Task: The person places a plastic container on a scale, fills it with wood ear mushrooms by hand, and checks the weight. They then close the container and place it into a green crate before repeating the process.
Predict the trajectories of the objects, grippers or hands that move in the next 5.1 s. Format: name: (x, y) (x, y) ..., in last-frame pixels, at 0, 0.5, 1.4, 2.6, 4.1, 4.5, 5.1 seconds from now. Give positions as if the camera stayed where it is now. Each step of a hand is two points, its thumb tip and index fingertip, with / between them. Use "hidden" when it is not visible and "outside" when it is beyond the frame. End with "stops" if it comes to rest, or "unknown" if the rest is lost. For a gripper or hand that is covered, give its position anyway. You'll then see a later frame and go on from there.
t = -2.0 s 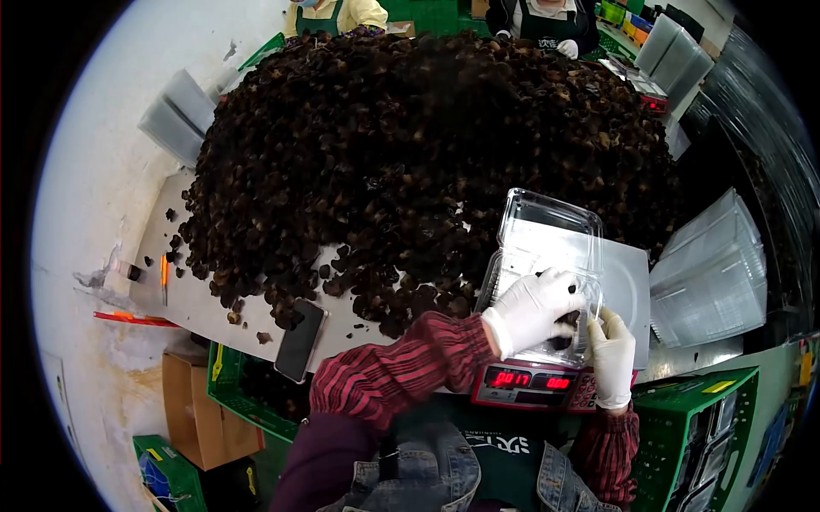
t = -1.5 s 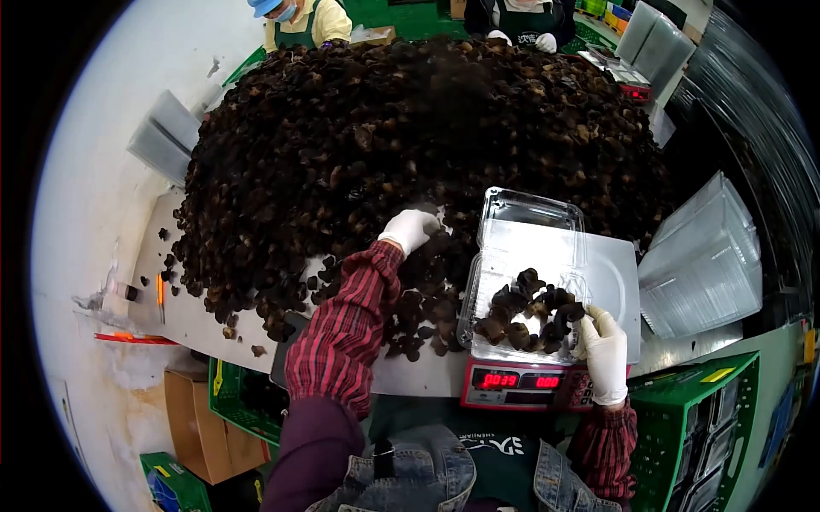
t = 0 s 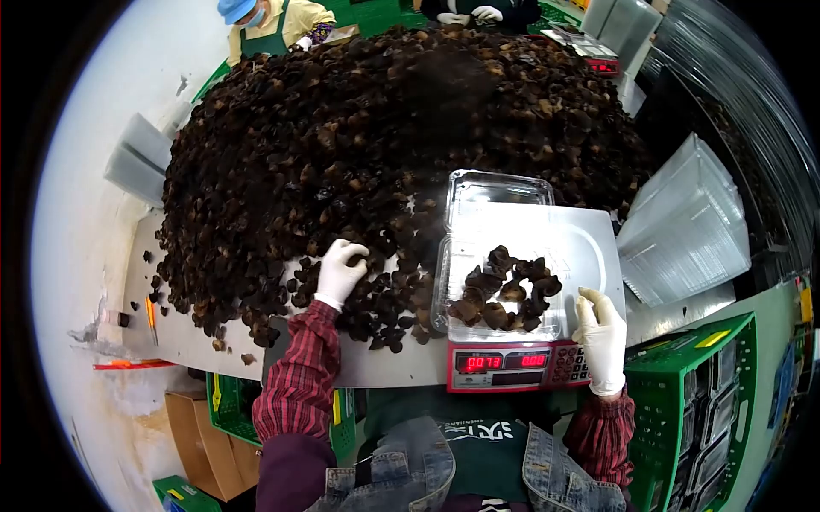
bunch of wood ear mushrooms: (505, 292) (525, 294) (512, 291) stops
left hand: (362, 261)/(365, 251) (524, 314)/(540, 290) (378, 242)/(377, 235) (212, 360)/(200, 344) (416, 239)/(425, 221) (473, 287)/(475, 251) (464, 210)/(464, 182)
right hand: (579, 301)/(580, 291) (565, 289)/(576, 268) (565, 276)/(568, 267) (608, 279)/(599, 281) (583, 309)/(582, 307) (569, 285)/(573, 267) (608, 287)/(603, 277)

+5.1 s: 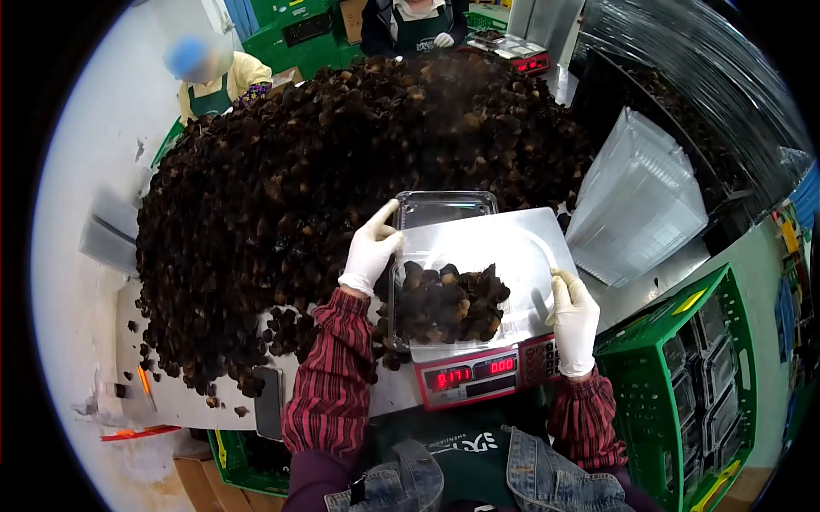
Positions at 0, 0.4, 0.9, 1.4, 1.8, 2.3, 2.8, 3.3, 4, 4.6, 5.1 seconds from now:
clear plastic clamshell container: (448, 273) (446, 305) (556, 328) (700, 392) hidden hidden hidden hidden hidden hidden hidden
clear plastic clamshell container: hidden hidden hidden hidden hidden hidden hidden (584, 148) (448, 281) (448, 281) (473, 273)
bunch of wood ear mushrooms: (451, 303) (450, 302) (573, 338) hidden hidden hidden hidden hidden hidden hidden hidden
left hand: (405, 237)/(401, 211) (393, 348)/(383, 316) (460, 377)/(451, 349) (438, 374)/(440, 346) (380, 317)/(381, 298) (376, 319)/(367, 291) (358, 352)/(355, 334) (305, 272)/(300, 270) (210, 393)/(204, 386) (373, 336)/(367, 314) (315, 262)/(316, 251)
right hand: (557, 280)/(551, 271) (504, 334)/(499, 308) (600, 357)/(593, 323) (705, 362)/(704, 367) (721, 228)/(725, 215) (681, 201)/(683, 207) (686, 188)/(695, 205) (616, 269)/(621, 278) outside outside/(467, 482) (525, 307)/(530, 288)

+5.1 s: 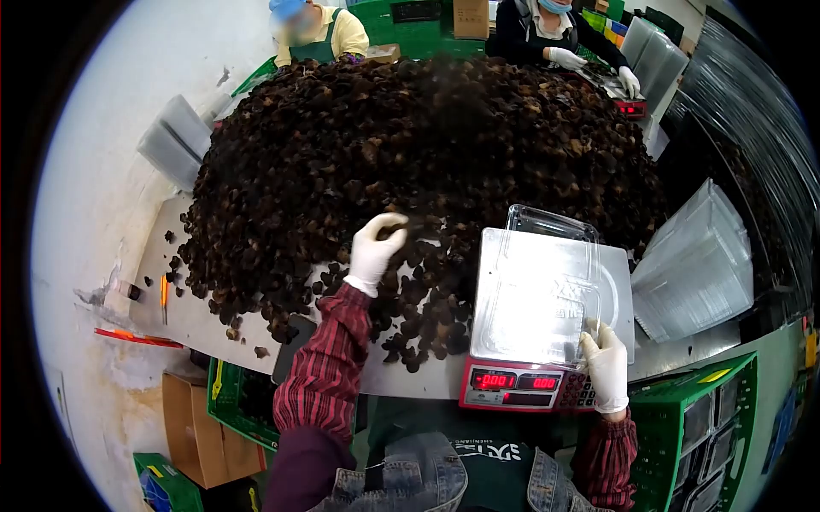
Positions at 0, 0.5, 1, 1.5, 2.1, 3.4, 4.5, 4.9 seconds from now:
clear plastic clamshell container: (547, 288) (529, 282) (535, 284) (532, 283) (528, 282) (533, 281) (532, 283) (526, 284)
left hand: (402, 231)/(405, 221) (537, 306)/(557, 275) (442, 292)/(449, 276) (504, 270)/(512, 257) (384, 300)/(378, 268) (508, 302)/(518, 264) (434, 289)/(438, 260) (489, 234)/(484, 206)
right hand: (583, 334)/(591, 318) (579, 311)/(580, 306) (601, 312)/(606, 302) (597, 315)/(598, 308) (602, 319)/(601, 311) (597, 320)/(605, 308) (556, 355)/(559, 345) (551, 359)/(560, 346)

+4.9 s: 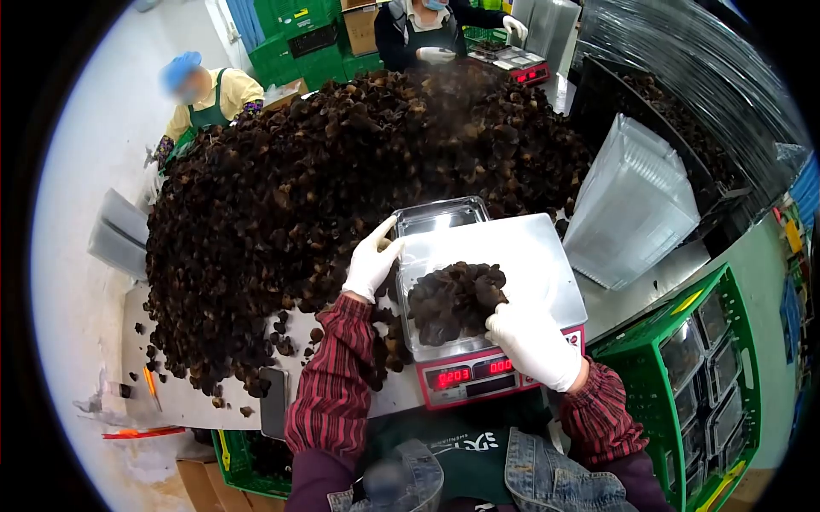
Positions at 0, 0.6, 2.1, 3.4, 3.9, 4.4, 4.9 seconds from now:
clear plastic clamshell container: (452, 278) (455, 306) hidden hidden hidden hidden hidden
clear plastic clamshell container: hidden hidden hidden hidden (695, 148) (457, 278) (454, 280)
left hand: (402, 243)/(391, 218) (411, 350)/(399, 329) (398, 344)/(402, 333) (398, 332)/(398, 308) (294, 298)/(290, 286) (346, 340)/(343, 314) (370, 299)/(377, 283)
right hand: (488, 344)/(493, 328) (517, 312)/(511, 301) (720, 398)/(720, 397) (675, 189)/(678, 205) (724, 178)/(715, 175) (487, 350)/(496, 327) (509, 307)/(510, 296)

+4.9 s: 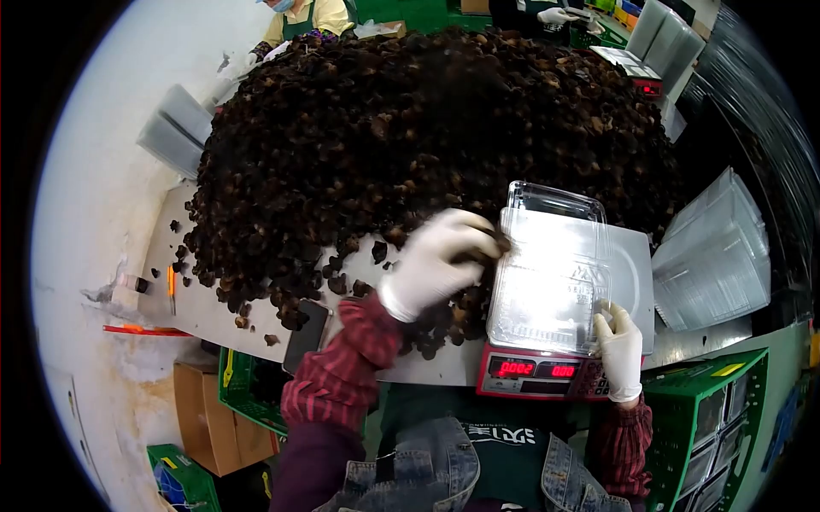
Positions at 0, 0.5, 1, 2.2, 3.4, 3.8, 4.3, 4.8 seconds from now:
bunch of wood ear mushrooms: (487, 250) (546, 301) stops
left hand: (476, 266)/(492, 253) (517, 258)/(539, 220) (430, 250)/(430, 239) (531, 296)/(548, 263) (410, 251)/(414, 244) (404, 257)/(402, 251) (212, 329)/(207, 328) (340, 320)/(340, 318)
right hand: (597, 317)/(599, 306) (604, 303)/(600, 297) (606, 306)/(606, 300) (599, 319)/(623, 291) (625, 325)/(625, 316) (618, 327)/(618, 316) (650, 324)/(647, 316) (651, 331)/(648, 323)

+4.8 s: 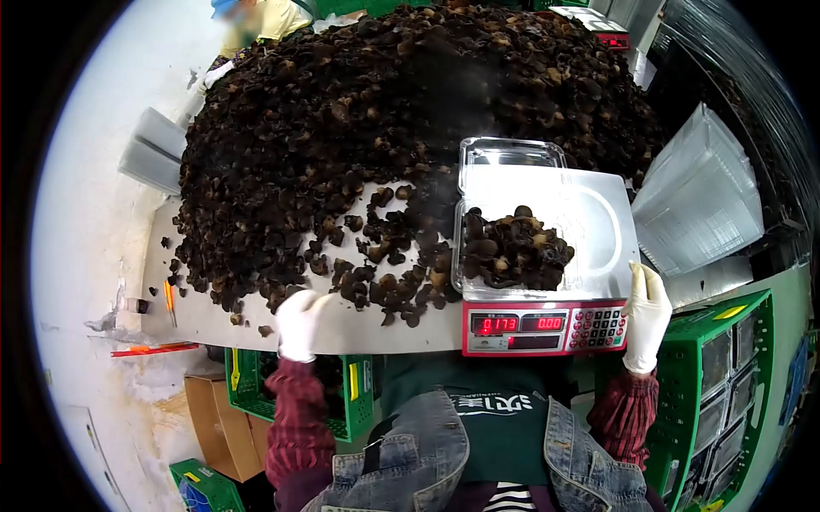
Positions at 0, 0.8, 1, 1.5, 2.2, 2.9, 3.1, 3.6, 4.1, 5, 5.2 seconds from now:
clear plastic clamshell container: (514, 220) (522, 243) (514, 248) (564, 259) (707, 485) hidden hidden hidden hidden hidden hidden
bunch of wood ear mushrooms: (515, 251) (526, 246) (521, 244) (584, 262) (711, 484) hidden hidden hidden hidden hidden hidden
left hand: (321, 298)/(321, 295) (457, 237)/(470, 224) (465, 281)/(456, 242) (497, 307)/(488, 264) (555, 368)/(570, 360) (447, 229)/(457, 216) (449, 176)/(448, 155) (372, 168)/(369, 139) (433, 209)/(443, 180) (375, 217)/(374, 210) (392, 214)/(388, 211)
right hand: (636, 271)/(633, 264) (587, 278)/(571, 269) (572, 286)/(574, 264) (628, 328)/(638, 292) (725, 481)/(727, 474) (784, 283)/(789, 284) (745, 184)/(750, 179) (739, 178)/(744, 204) (742, 181)/(745, 199) (744, 192)/(747, 209) (743, 188)/(745, 209)

